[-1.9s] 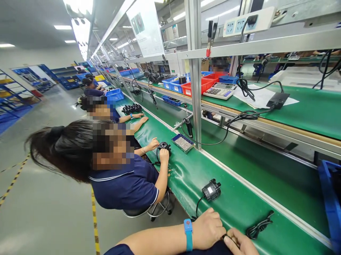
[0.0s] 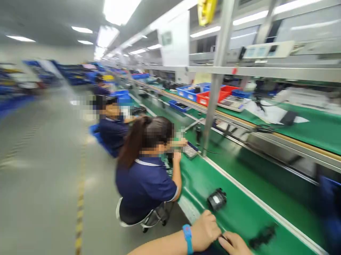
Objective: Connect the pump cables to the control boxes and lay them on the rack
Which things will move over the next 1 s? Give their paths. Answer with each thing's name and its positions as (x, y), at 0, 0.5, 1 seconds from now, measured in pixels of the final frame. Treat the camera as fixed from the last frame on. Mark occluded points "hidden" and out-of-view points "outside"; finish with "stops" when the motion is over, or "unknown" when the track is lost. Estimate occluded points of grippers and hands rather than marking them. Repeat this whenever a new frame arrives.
control box with bundled black cable: (261, 238) (259, 232) (258, 228)

